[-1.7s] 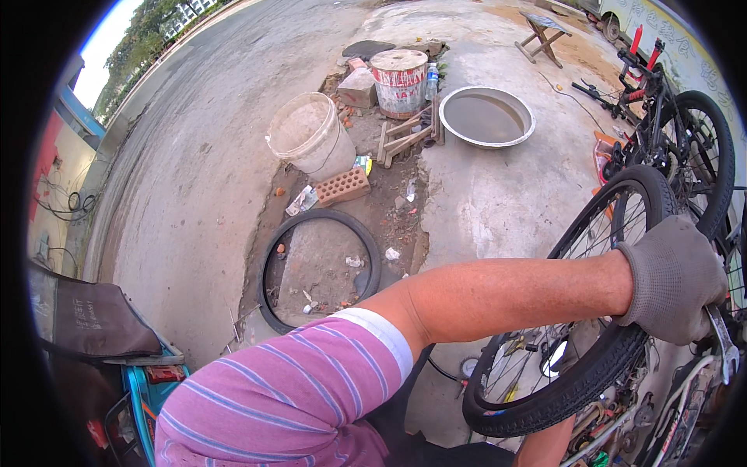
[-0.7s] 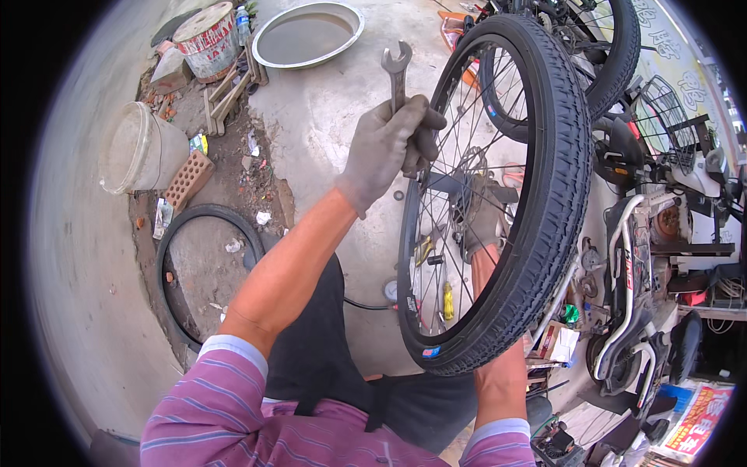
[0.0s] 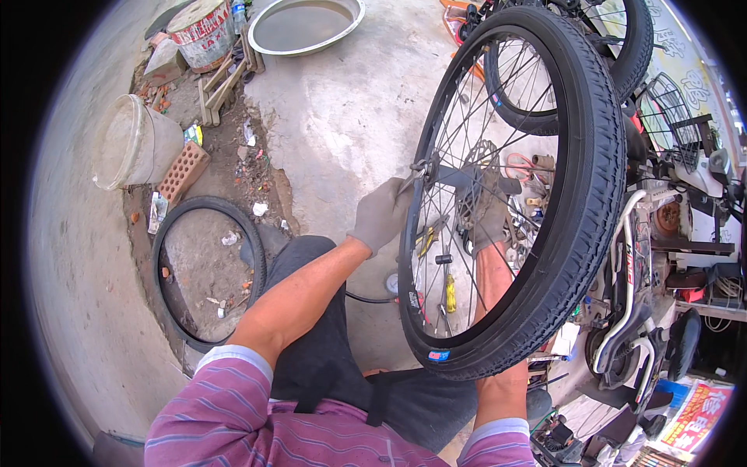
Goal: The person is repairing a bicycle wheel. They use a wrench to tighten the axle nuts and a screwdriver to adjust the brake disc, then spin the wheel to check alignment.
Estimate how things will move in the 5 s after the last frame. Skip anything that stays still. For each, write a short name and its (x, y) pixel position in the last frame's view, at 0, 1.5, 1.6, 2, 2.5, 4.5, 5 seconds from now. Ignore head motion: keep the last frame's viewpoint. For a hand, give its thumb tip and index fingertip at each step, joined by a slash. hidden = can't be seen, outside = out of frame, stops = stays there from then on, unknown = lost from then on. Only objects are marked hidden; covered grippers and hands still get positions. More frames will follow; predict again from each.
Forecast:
bicycle wheel with brake disc: (504, 193) (403, 158) (408, 162) (460, 192) (497, 201) hidden hidden
silver open-end wrench: (414, 177) hidden hidden (589, 64) (594, 68) hidden hidden
worn yellow bucket: outside outside outside outside outside outside (490, 460)
right hand: (487, 183)/(468, 196) (467, 159)/(441, 171) (469, 159)/(442, 170) (474, 178)/(449, 187) (527, 288)/(512, 290) (411, 419)/(401, 424) (422, 443)/(425, 450)

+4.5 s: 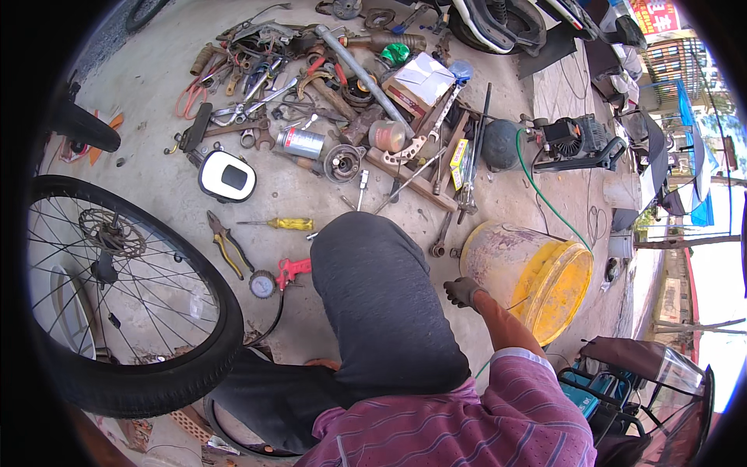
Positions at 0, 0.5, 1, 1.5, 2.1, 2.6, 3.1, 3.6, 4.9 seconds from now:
bicycle wheel with brake disc: hidden hidden (108, 287) (69, 312) (71, 343) (70, 346) (80, 345) (105, 328) (91, 305)
large rusty adjustable wrench: hidden hidden hidden hidden (211, 33) hidden hidden hidden (167, 302)
worn yellow bucket: (525, 280) (538, 235) (528, 228) (528, 228) (528, 228) hidden hidden hidden hidden
right hand: (447, 288)/(449, 298) (488, 277)/(499, 274) (466, 248)/(462, 255) (474, 287)/(473, 291) (259, 152)/(255, 136) (75, 192)/(76, 174) unknown

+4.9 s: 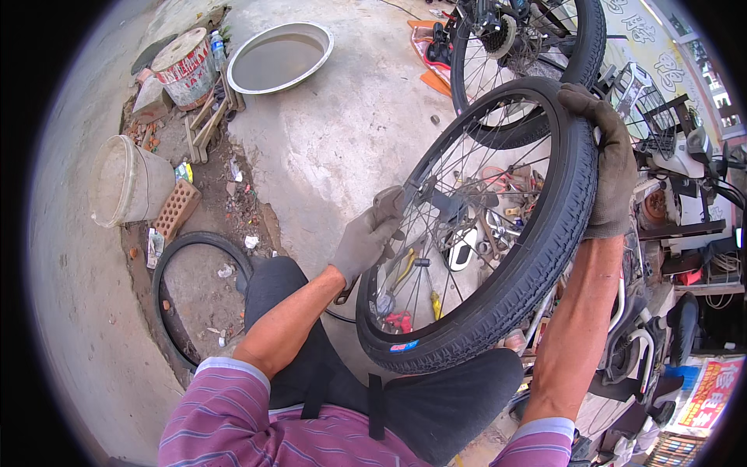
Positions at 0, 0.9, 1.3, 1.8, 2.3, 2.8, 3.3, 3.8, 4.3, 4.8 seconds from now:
bicycle wheel with brake disc: (476, 222) (473, 219) (472, 217) (474, 218) (472, 218) (472, 216) (465, 212) (456, 213) (451, 216) (384, 195)
large rusty adjustable wrench: (376, 231) (383, 208) (392, 205) (393, 202) (389, 202) (395, 201) (395, 196) (374, 222) (392, 204) (380, 217)
left hand: (394, 220)/(395, 217) (395, 211)/(390, 200) (397, 213)/(389, 207) (396, 206)/(394, 185) (400, 205)/(397, 184) (397, 203)/(397, 181) (399, 204)/(405, 168) (393, 225)/(402, 179) (410, 217)/(398, 179) (395, 210)/(395, 182)
right hand: (612, 120)/(567, 97) (562, 112)/(573, 80) (567, 103)/(570, 76) (566, 102)/(572, 75) (549, 109)/(571, 70) (553, 100)/(567, 62) (537, 93)/(559, 52) (530, 92)/(544, 49) (522, 75)/(515, 42) (535, 218)/(521, 195)

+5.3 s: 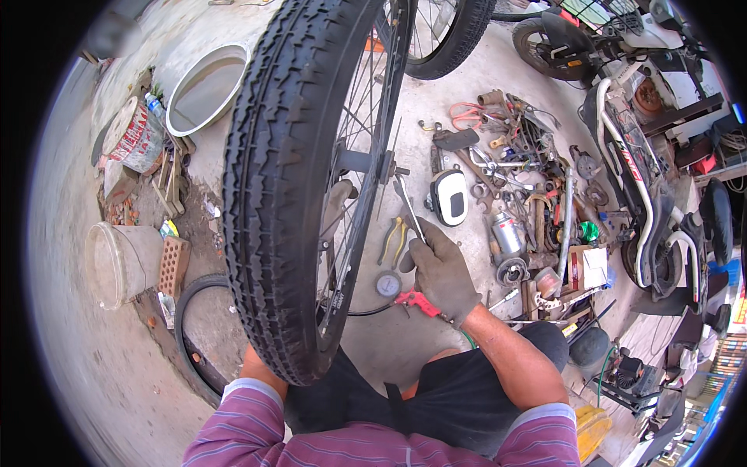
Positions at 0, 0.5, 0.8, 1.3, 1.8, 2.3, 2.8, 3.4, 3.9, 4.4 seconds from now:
bicycle wheel with brake disc: (321, 169) (315, 170) (311, 168) (308, 165) (295, 165) (280, 169) (262, 172) (258, 170) (251, 170) (256, 178)
silver open-end wrench: (411, 212) (401, 207) (394, 203) (392, 198) (387, 196) (381, 205) (374, 205) (369, 193) (380, 189) (408, 177)
large rusty adjustable wrench: (330, 216) (329, 216) (325, 213) (324, 207) (321, 210) (316, 214) (314, 223) (315, 224) (300, 235) (309, 232)
left hand: (347, 183)/(342, 152) (337, 185)/(333, 156) (336, 187)/(331, 158) (339, 182)/(331, 148) (338, 189)/(333, 151) (331, 198)/(333, 160) (325, 202)/(330, 170) (323, 198)/(325, 190) (315, 208)/(317, 193) (318, 201)/(319, 182)
right hand: (416, 243)/(412, 223) (395, 241)/(404, 208) (383, 237)/(403, 201) (379, 236)/(401, 198) (375, 232)/(396, 196) (373, 227)/(386, 193) (371, 228)/(382, 195) (372, 219)/(377, 188) (395, 193)/(390, 175) (401, 187)/(393, 190)

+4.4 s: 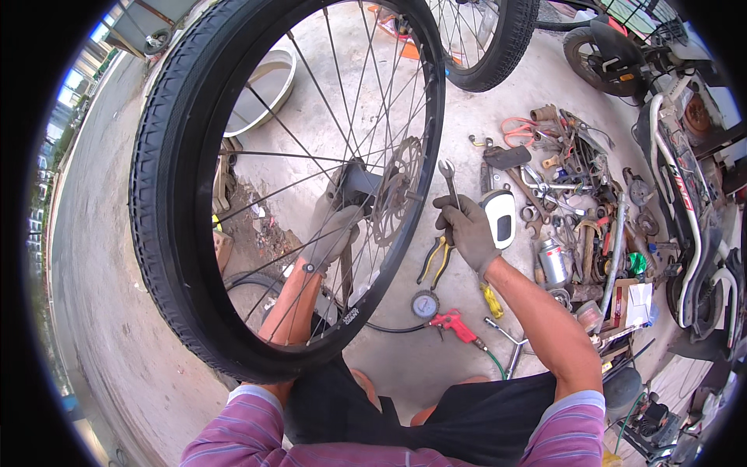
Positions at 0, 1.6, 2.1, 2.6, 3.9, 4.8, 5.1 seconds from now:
bicycle wheel with brake disc: (294, 187) (445, 190) (345, 189) (359, 192) (318, 183) (298, 182) (295, 181)
silver open-end wrench: (453, 196) hidden (463, 233) (477, 240) (440, 236) (423, 226) (421, 227)
large rusty adjustable wrench: (345, 245) (371, 229) (364, 227) hidden (367, 258) stops
left hand: (357, 215)/(360, 195) (401, 196)/(395, 180) (391, 201)/(391, 193) (402, 214)/(404, 200) (384, 220)/(389, 213) (381, 211)/(382, 218) (378, 210)/(379, 217)
right hand: (445, 206)/(437, 208) (464, 211)/(462, 206) (468, 261)/(458, 241) (480, 265)/(475, 275) (436, 268)/(450, 258) (427, 243)/(437, 222) (429, 236)/(431, 220)

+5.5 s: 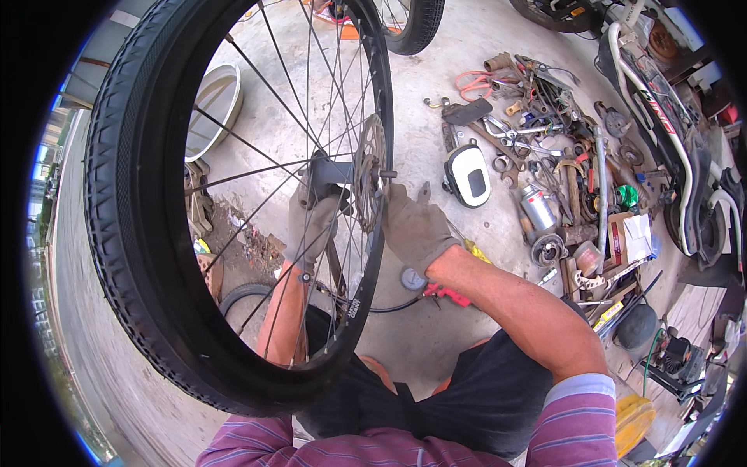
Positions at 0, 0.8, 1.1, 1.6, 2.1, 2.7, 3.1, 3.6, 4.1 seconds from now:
bicycle wheel with brake disc: (251, 187) (245, 191) (250, 194) (271, 189) (291, 186) (282, 191) (275, 194) (260, 192) (260, 177)
silver open-end wrench: (385, 198) (384, 197) (387, 179) (422, 184) (425, 171) (415, 163) (418, 158) (459, 184) (492, 226)
left hand: (340, 192)/(340, 196) (329, 204)/(331, 195) (330, 201)/(333, 191) (338, 187)/(337, 176) (347, 183)/(345, 182) (344, 178)/(342, 176) (341, 179)/(341, 181) (333, 179)/(336, 173) (323, 177)/(326, 172)
right hand: (395, 212)/(399, 196) (388, 187)/(393, 187) (392, 175)/(394, 174) (407, 166)/(398, 182) (393, 159)/(398, 175) (385, 161)/(388, 168) (383, 160)/(382, 163) (454, 191)/(460, 189) (499, 232)/(497, 219)

